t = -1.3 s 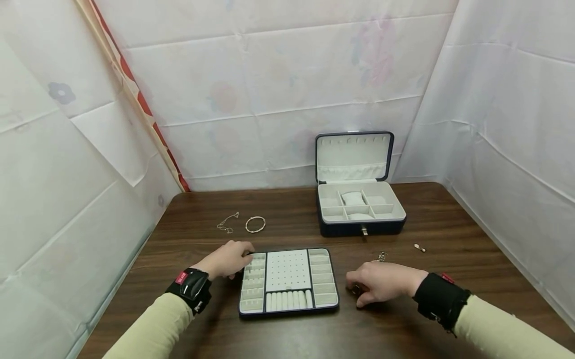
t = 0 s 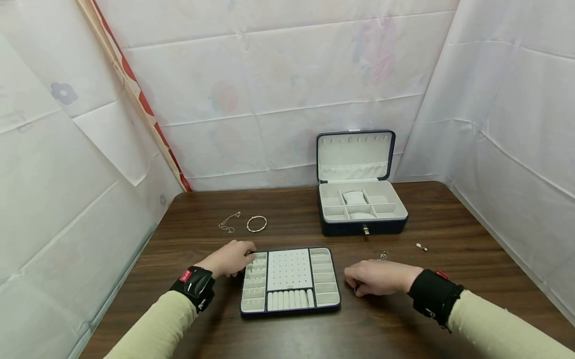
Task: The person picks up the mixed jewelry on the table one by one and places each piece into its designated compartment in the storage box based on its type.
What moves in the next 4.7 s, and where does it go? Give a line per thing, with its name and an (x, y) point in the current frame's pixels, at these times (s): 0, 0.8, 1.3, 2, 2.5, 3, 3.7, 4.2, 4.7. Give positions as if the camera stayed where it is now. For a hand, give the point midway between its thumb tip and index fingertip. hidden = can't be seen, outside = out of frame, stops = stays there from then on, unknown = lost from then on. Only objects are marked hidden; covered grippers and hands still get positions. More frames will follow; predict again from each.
right hand: (349, 294) (347, 292) (348, 282) (344, 263) (341, 255) (331, 253) (317, 264) (309, 274) (303, 281)

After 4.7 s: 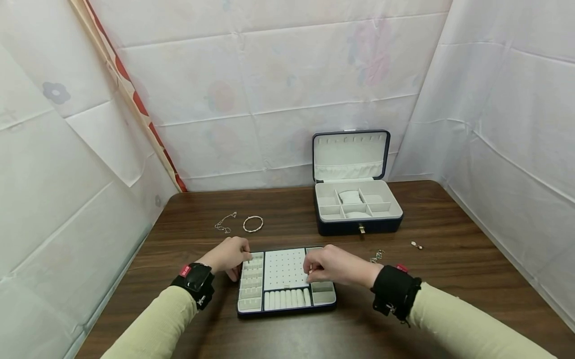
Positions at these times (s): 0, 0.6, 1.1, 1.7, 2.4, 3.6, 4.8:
small gold ring: (308, 272) (305, 276) (304, 278) (303, 282) (302, 288) hidden hidden
right hand: (299, 280) (297, 283) (296, 284) (294, 286) (295, 294) (294, 301) (293, 301)

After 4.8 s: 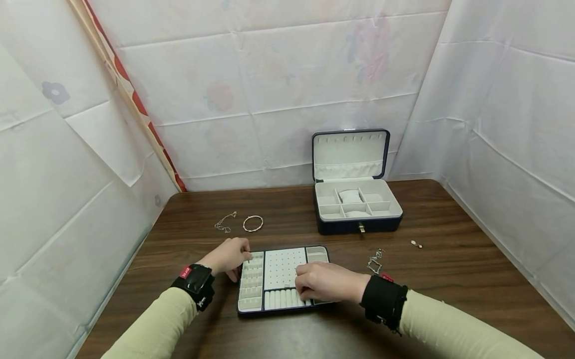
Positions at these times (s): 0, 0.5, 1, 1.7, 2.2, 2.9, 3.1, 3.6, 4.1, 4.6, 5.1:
left hand: (243, 258) (243, 258) (243, 258) (243, 258) (243, 259) (245, 257) (244, 257) (232, 241) (219, 241) (208, 253) (205, 255)
right hand: (293, 300) (294, 298) (296, 293) (312, 267) (318, 263) stops

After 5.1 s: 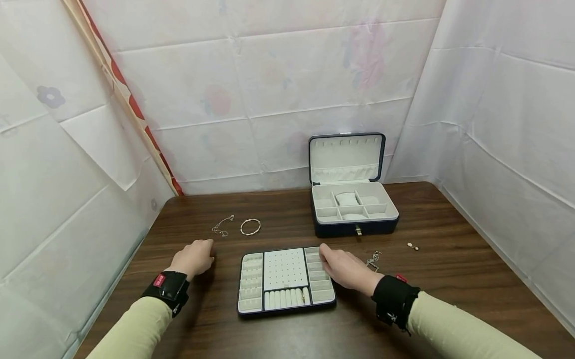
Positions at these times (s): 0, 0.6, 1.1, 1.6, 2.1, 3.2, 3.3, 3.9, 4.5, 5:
left hand: (202, 259) (205, 259) (202, 258) (204, 254) (215, 251) (225, 253) (226, 254) (230, 255) (238, 252) (251, 254)

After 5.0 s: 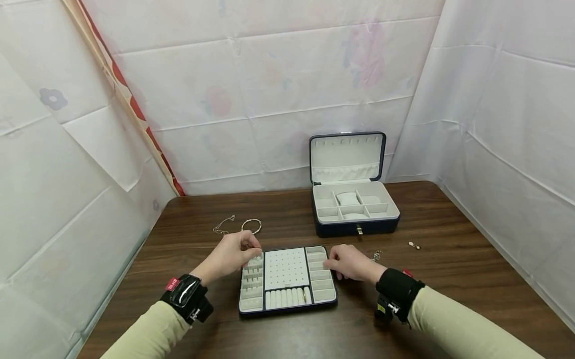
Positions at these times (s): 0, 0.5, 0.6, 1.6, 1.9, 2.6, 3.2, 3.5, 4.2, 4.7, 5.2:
small pearl earring: (261, 250) (268, 256) (270, 258) (278, 266) (280, 270) (282, 275) (285, 278) (287, 279) (294, 280) stops
left hand: (252, 253) (260, 257) (262, 257) (273, 264) (275, 267) (278, 271) (282, 273) (284, 275) (289, 277) stops

